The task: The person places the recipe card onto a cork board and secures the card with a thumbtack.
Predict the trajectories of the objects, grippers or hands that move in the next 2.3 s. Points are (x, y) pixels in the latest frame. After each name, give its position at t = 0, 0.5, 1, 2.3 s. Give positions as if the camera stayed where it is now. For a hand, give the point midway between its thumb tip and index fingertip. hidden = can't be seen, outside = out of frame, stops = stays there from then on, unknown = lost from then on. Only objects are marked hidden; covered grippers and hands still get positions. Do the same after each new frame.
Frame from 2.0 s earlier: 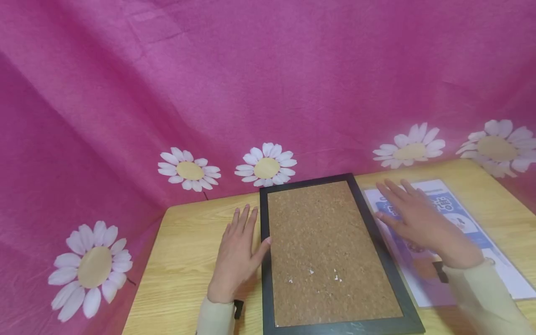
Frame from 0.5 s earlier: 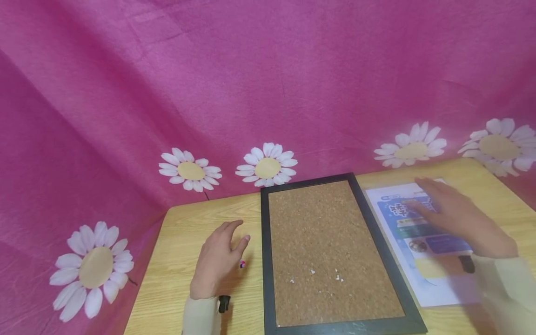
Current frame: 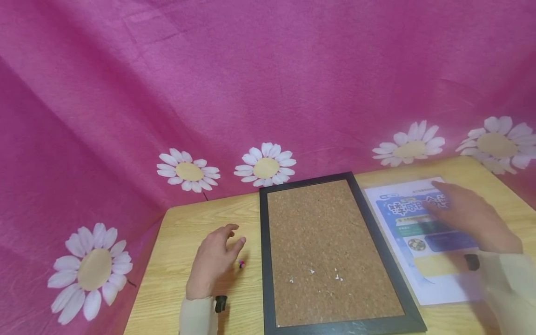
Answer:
left hand: (246, 230) (246, 234) (246, 239) (244, 257)

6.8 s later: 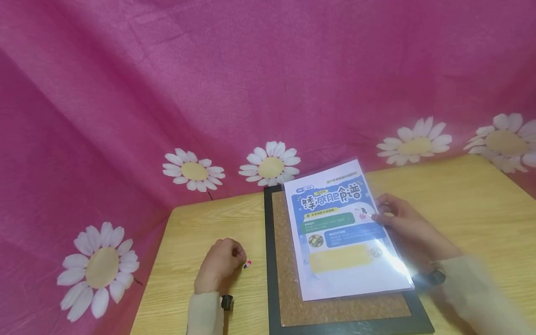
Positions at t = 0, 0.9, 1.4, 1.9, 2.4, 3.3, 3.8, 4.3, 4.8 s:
laminated recipe card: (342, 228) (341, 241) (338, 240) (336, 242) (332, 243) stops
pale pink thumbtack: (245, 262) (248, 239) (264, 227) (271, 208) (270, 202) (276, 195) stops
left hand: (248, 256) (253, 237) (267, 224) (275, 207) (274, 202) (280, 192) stops
right hand: (370, 210) (366, 223) (363, 222) (362, 224) stops

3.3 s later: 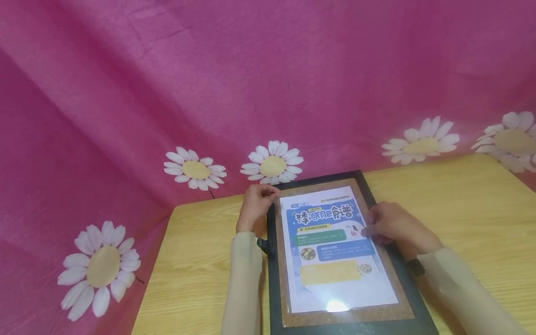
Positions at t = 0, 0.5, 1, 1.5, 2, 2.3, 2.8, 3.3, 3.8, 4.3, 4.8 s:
left hand: (282, 192) (283, 190) (283, 193) (283, 193) (281, 193) (281, 193) (281, 193) (278, 189) (256, 214) (250, 239) (254, 256)
right hand: (363, 228) (363, 228) (363, 228) (363, 228) (368, 222) (369, 220) (369, 220) (371, 219) (374, 214) stops

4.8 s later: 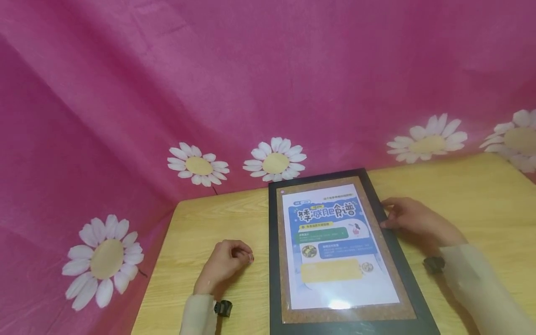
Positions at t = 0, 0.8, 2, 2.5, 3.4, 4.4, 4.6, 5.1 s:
hot pink thumbtack: (251, 260) (250, 262) (262, 246) (288, 223) (327, 184) (342, 175) (345, 180) (344, 182)
left hand: (255, 252) (255, 257) (267, 243) (293, 220) (328, 183) (344, 174) (345, 180) (346, 181)

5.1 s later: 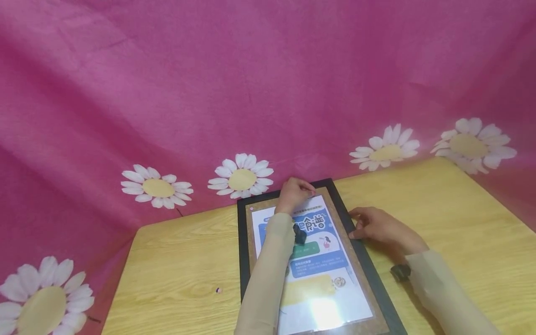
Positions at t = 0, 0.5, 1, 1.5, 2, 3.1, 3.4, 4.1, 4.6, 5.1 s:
left hand: (315, 191) (315, 192) (313, 191) (312, 192) (312, 192) (316, 193) (302, 190) (238, 228) (225, 245) (226, 258)

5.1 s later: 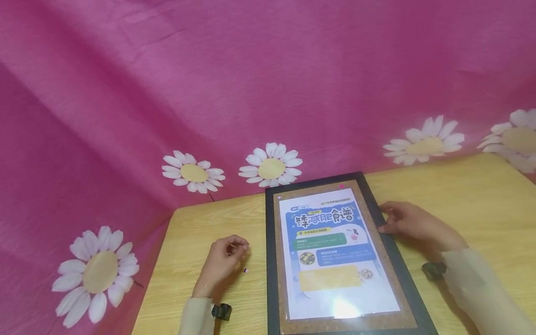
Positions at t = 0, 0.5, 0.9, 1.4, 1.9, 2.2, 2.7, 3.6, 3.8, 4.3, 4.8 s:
white thumbtack: (244, 272) (244, 272) (244, 271) (245, 270) (248, 263) (252, 258) (270, 259) (297, 308) (301, 318) (303, 323) (303, 323)
left hand: (253, 243) (251, 267) (252, 268) (252, 267) (253, 257) (257, 254) (274, 255) (300, 301) (303, 310) (306, 317) (306, 318)

